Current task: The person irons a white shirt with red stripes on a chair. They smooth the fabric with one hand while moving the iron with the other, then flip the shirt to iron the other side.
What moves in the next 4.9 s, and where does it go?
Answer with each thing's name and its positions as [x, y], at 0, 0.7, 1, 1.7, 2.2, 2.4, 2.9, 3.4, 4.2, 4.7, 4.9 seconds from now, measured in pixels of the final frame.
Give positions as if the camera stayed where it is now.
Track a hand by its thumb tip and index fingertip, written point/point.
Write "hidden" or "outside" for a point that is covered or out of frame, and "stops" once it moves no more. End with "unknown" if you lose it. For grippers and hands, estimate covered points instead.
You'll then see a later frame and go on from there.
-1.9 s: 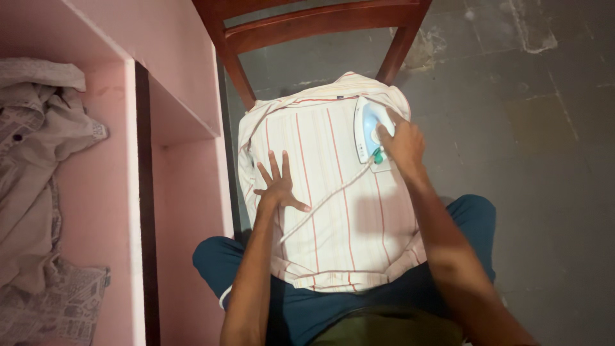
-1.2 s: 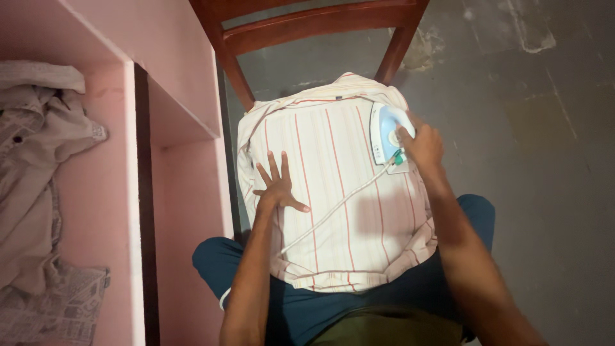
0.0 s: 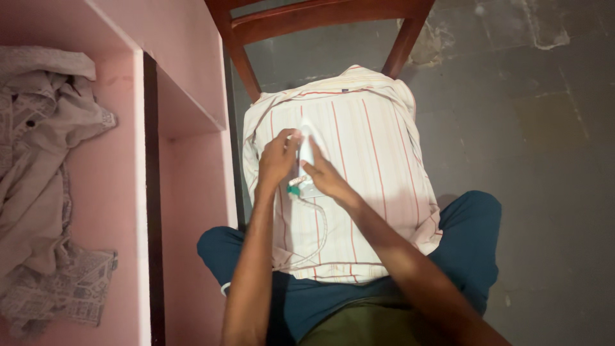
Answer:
white and blue corded iron: [307, 159] [282, 152] [289, 163] [270, 152] [282, 156] [279, 142] [290, 171] [301, 184] [304, 149] [319, 189] [320, 187]
left hand: [297, 137]/[294, 136] [274, 139]/[267, 125] [284, 152]/[275, 136] [261, 138]/[253, 122] [276, 141]/[268, 125] [272, 126]/[263, 112] [286, 160]/[275, 144] [300, 174]/[288, 157] [304, 137]/[293, 121] [329, 184]/[310, 164] [329, 179]/[311, 159]
right hand: [306, 161]/[312, 138] [367, 149]/[379, 129] [372, 146]/[385, 128] stops

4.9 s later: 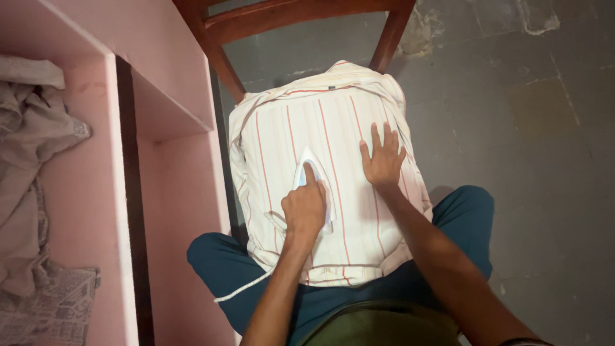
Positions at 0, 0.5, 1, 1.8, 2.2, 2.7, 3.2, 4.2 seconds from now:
white and blue corded iron: [311, 190] [315, 142] [324, 151] [330, 136] [337, 156] [354, 196] [353, 150] [384, 182]
left hand: [320, 182]/[302, 163] [320, 128]/[307, 112] [336, 135]/[312, 121] [292, 203]/[272, 148] [293, 209]/[271, 150] stops
right hand: [362, 144]/[375, 124] [361, 145]/[374, 126] [362, 138]/[368, 130] [326, 132]/[330, 103] [338, 156]/[339, 126] [359, 201]/[360, 169] [357, 148]/[359, 121] [389, 182]/[392, 154]

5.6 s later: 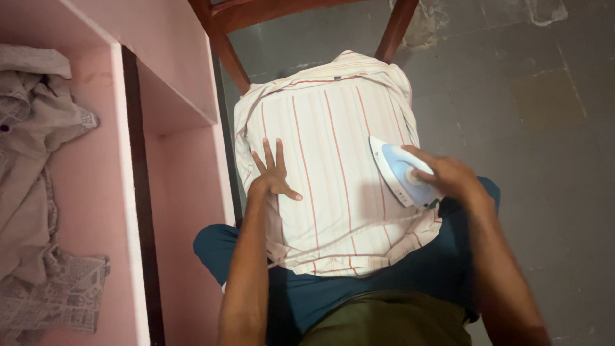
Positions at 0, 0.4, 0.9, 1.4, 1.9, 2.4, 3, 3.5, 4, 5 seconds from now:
white and blue corded iron: [405, 173] [393, 131] [349, 137] [338, 118] [337, 131] [338, 142] [341, 145] [331, 128] [331, 160] [325, 162]
left hand: [299, 201]/[274, 143] [299, 201]/[274, 143] [300, 203]/[274, 143] [301, 201]/[273, 142] [298, 197]/[280, 156] [346, 211]/[344, 207] [379, 212]/[376, 207] [296, 215]/[264, 154] stops
right hand: [414, 175]/[406, 147] [407, 129]/[402, 109] [352, 136]/[355, 125] [335, 112]/[341, 100] [336, 127]/[340, 114] [331, 141]/[343, 129] [327, 149]/[347, 139] [317, 131]/[338, 120] [318, 167]/[337, 152] [309, 170]/[330, 157]

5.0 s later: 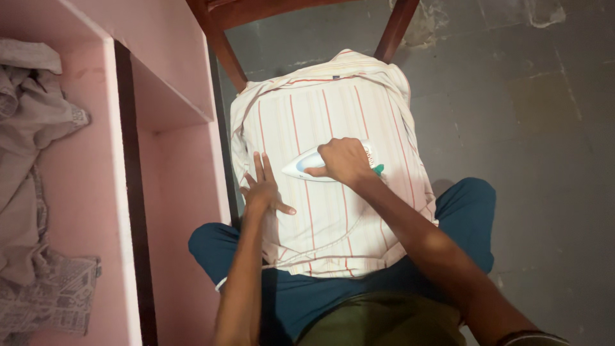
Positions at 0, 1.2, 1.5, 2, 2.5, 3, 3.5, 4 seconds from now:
white and blue corded iron: [324, 163] [323, 161] [318, 141] [323, 148] [315, 154] [303, 153] [272, 131] [296, 174]
left hand: [292, 217]/[261, 155] [293, 217]/[262, 155] [293, 217]/[262, 155] [294, 216]/[264, 155] [284, 169]/[275, 148] [308, 145]/[288, 123] [265, 122]/[256, 100] [296, 167]/[282, 148]
right hand: [307, 171]/[329, 159] [306, 169]/[326, 157] [300, 142]/[322, 131] [305, 146]/[328, 140] [311, 137]/[316, 128] [355, 129]/[351, 125] [379, 132]/[395, 120] [380, 133]/[395, 121]

